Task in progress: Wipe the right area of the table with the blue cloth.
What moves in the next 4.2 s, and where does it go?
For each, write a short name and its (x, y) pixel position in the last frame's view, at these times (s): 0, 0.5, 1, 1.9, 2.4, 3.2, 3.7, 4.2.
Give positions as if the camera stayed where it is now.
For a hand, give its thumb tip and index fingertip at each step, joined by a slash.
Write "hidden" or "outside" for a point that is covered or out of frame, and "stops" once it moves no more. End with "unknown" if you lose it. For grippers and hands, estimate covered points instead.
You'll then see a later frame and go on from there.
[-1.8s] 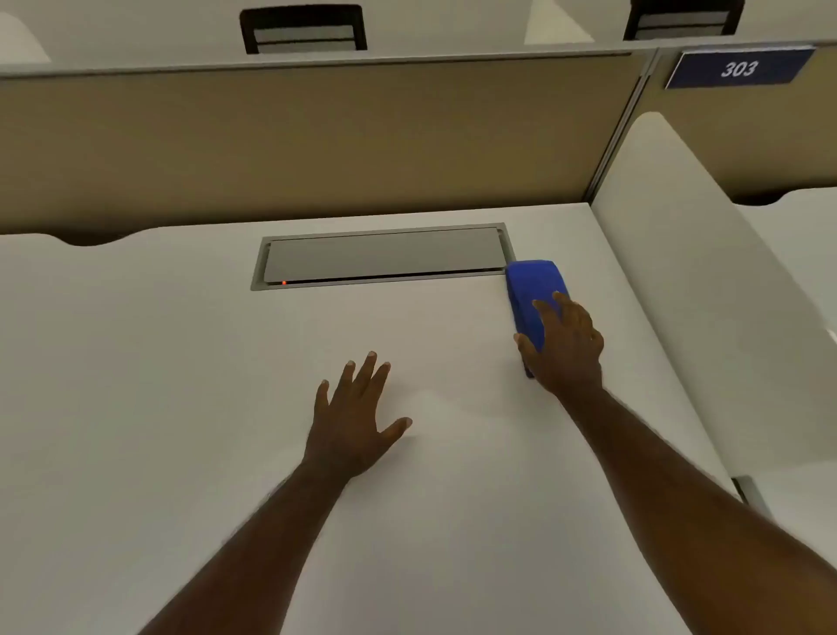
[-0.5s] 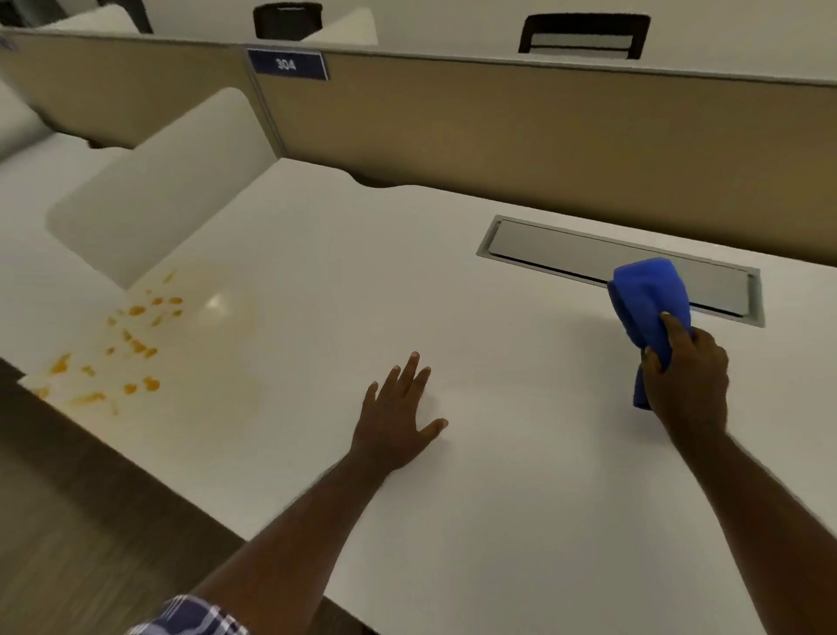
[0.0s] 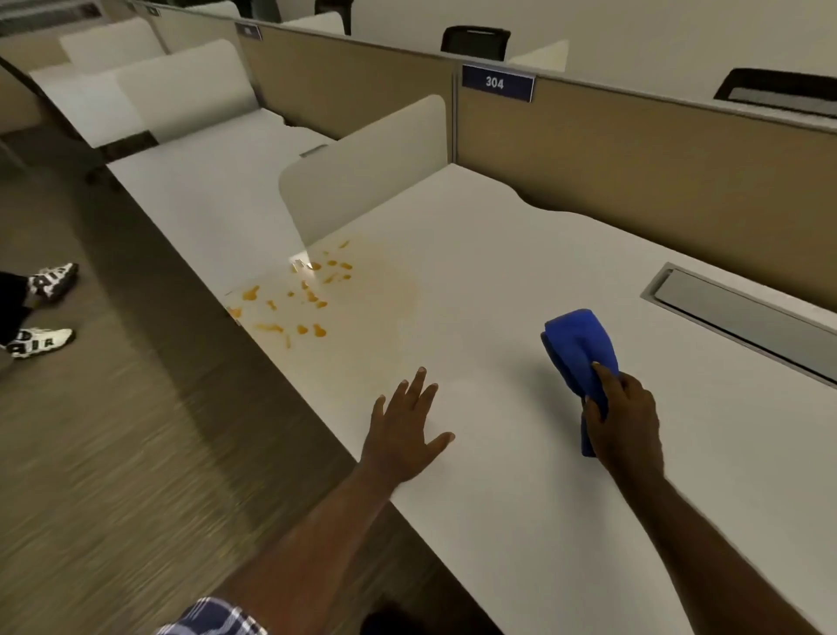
blue cloth: (586, 369) (410, 362) (326, 336) (311, 341) (305, 337) (322, 325) (343, 326) (363, 291)
left hand: (451, 431)/(430, 381) (346, 433)/(332, 385) (308, 405)/(289, 369) (305, 399)/(273, 370) (307, 395)/(267, 361) (302, 389)/(258, 353) (298, 383)/(260, 341) (295, 368)/(251, 323)
right hand: (590, 405)/(601, 370) (413, 391)/(420, 358) (333, 355)/(336, 327) (299, 356)/(289, 333) (296, 352)/(285, 329) (307, 334)/(307, 311) (325, 332)/(331, 310) (344, 291)/(359, 272)

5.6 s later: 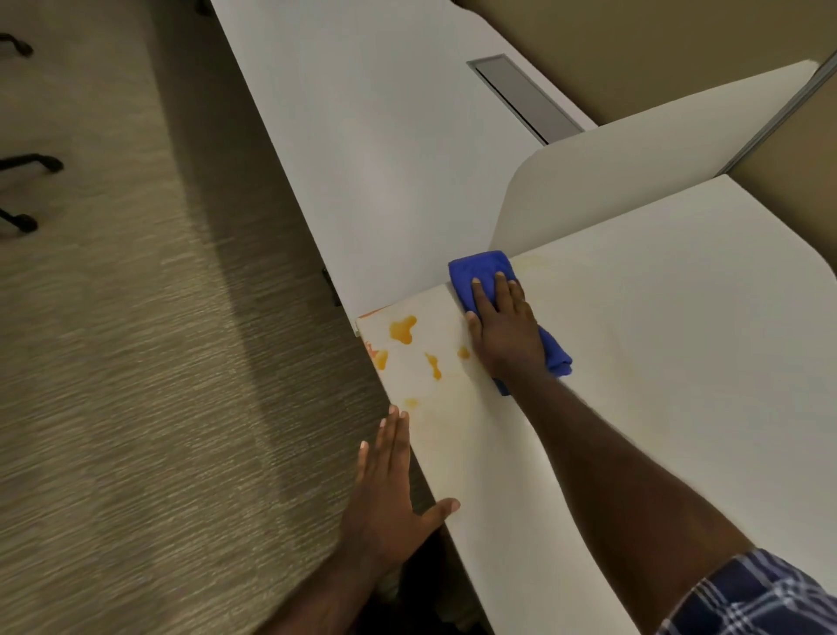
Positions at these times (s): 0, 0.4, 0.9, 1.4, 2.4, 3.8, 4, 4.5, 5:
blue cloth: (501, 317) (456, 339) (570, 380) (602, 333) (504, 312) (541, 295) (493, 310) (492, 357) (622, 405)
right hand: (472, 312)/(480, 278) (429, 342)/(434, 303) (549, 370)/(574, 340) (572, 320)/(594, 299) (471, 306)/(478, 281) (510, 281)/(518, 259) (462, 301)/(467, 276) (466, 354)/(467, 322) (591, 385)/(607, 360)

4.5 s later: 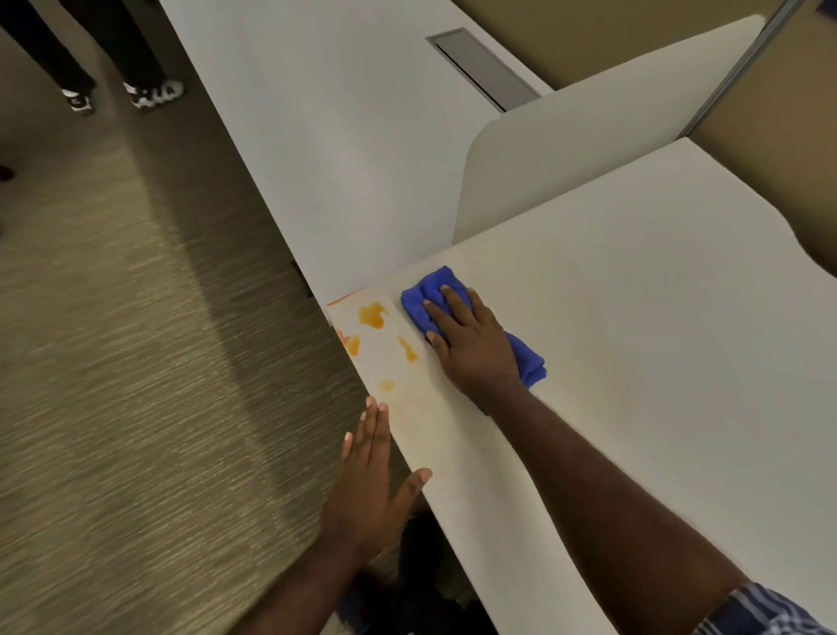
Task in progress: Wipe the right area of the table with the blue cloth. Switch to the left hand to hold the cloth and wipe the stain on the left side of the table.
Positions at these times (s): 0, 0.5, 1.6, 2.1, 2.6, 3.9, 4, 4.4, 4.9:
blue cloth: (464, 334) (593, 370) (594, 332) (544, 287) (622, 362) (444, 458) (436, 462) (433, 456) (410, 436)
left hand: (428, 466)/(378, 403) (424, 471)/(378, 403) (414, 470)/(377, 403) (418, 470)/(376, 403) (424, 472)/(378, 404) (401, 465)/(396, 411) (407, 464)/(398, 409) (481, 470)/(451, 404) (432, 433)/(408, 390)
right hand: (438, 332)/(437, 301) (563, 353)/(577, 328) (566, 305)/(589, 287) (518, 274)/(528, 250) (592, 348)/(610, 323) (414, 437)/(431, 401) (415, 434)/(419, 401) (524, 443)/(520, 413) (523, 446)/(529, 413)

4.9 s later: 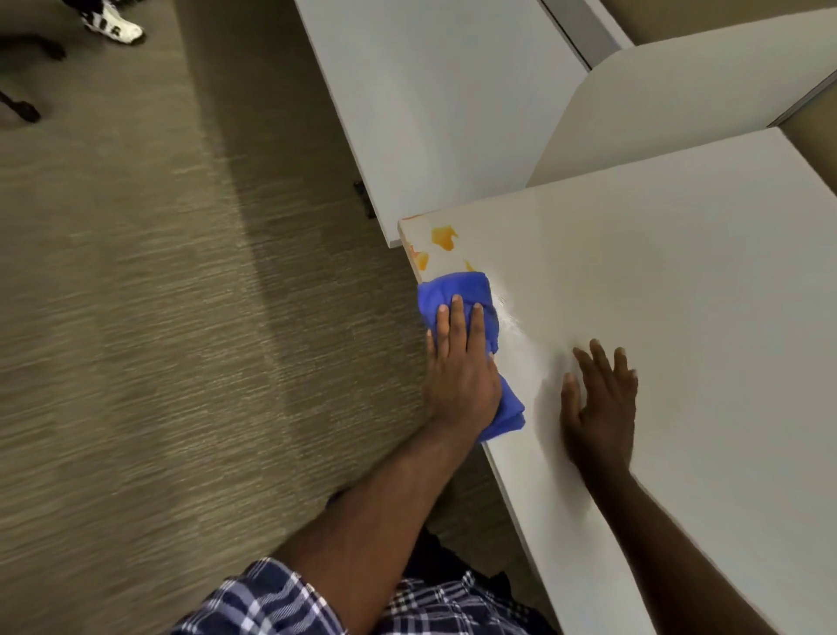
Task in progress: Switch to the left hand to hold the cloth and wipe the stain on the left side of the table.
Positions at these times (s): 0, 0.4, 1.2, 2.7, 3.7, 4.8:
blue cloth: (466, 351) (461, 357) (467, 371) (453, 337) (438, 294) (439, 245)
left hand: (487, 352)/(471, 309) (482, 357)/(455, 316) (480, 362)/(441, 329) (458, 321)/(418, 297) (438, 278)/(404, 258) (447, 207)/(446, 200)
right hand: (572, 378)/(579, 352) (564, 385)/(574, 355) (574, 386)/(586, 354) (559, 327)/(567, 298) (527, 293)/(538, 264) (545, 292)/(558, 264)

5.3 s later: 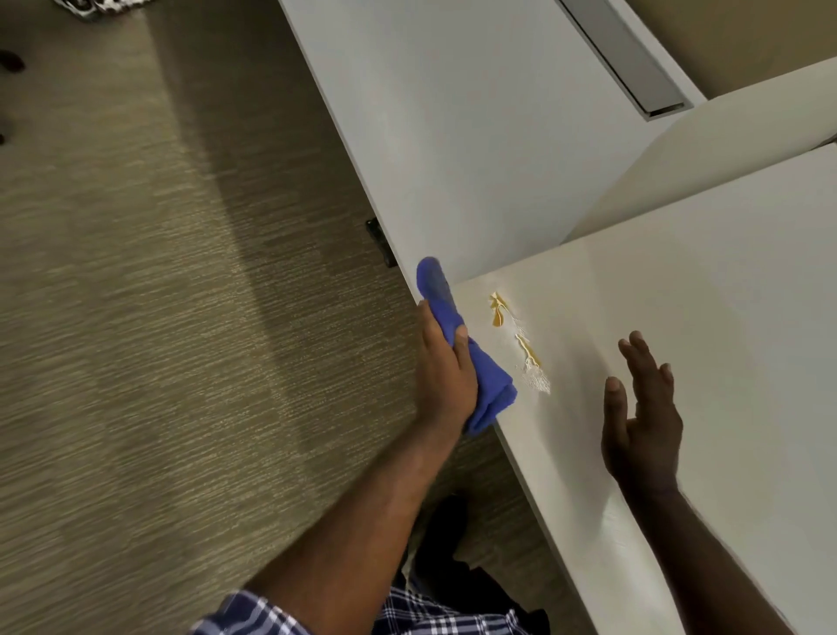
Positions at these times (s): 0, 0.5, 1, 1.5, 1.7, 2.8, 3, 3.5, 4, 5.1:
blue cloth: (466, 347) (467, 326) (483, 302) (480, 302) (495, 300) (564, 435) (565, 430) (624, 377) (599, 405) (488, 309)
left hand: (466, 328)/(441, 303) (468, 306)/(445, 273) (513, 269)/(513, 272) (504, 280)/(511, 251) (520, 309)/(532, 275) (482, 394)/(502, 375) (458, 376)/(475, 347) (470, 381)/(463, 339) (467, 393)/(460, 345) (464, 393)/(457, 342)
right hand: (617, 381)/(626, 344) (638, 379)/(645, 345) (650, 381)/(656, 349) (667, 384)/(672, 353) (665, 383)/(670, 351) (563, 461)/(540, 408) (558, 447)/(537, 402) (609, 400)/(619, 363) (572, 424)/(590, 380) (466, 330)/(474, 286)

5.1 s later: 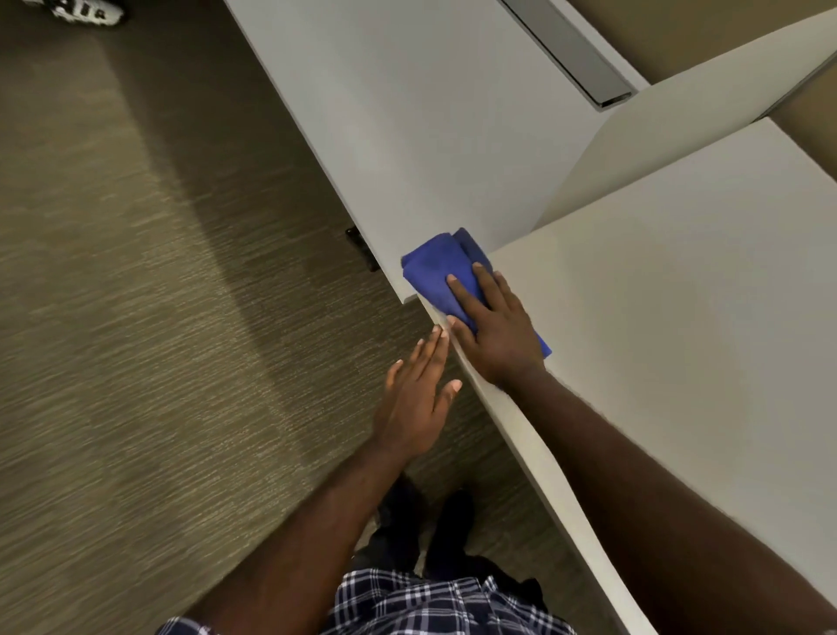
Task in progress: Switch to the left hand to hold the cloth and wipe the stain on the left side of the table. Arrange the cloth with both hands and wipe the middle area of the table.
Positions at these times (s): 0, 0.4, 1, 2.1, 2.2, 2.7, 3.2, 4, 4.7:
blue cloth: (468, 299) (596, 324) (619, 410) outside (747, 634) outside outside outside outside
left hand: (454, 378)/(443, 331) (460, 380)/(443, 332) (462, 378)/(443, 331) (702, 616)/(666, 555) (719, 602)/(707, 553) outside outside outside outside
right hand: (450, 319)/(453, 279) (580, 330)/(601, 298) (589, 410)/(624, 376) outside/(756, 607) outside/(808, 615) outside outside outside outside

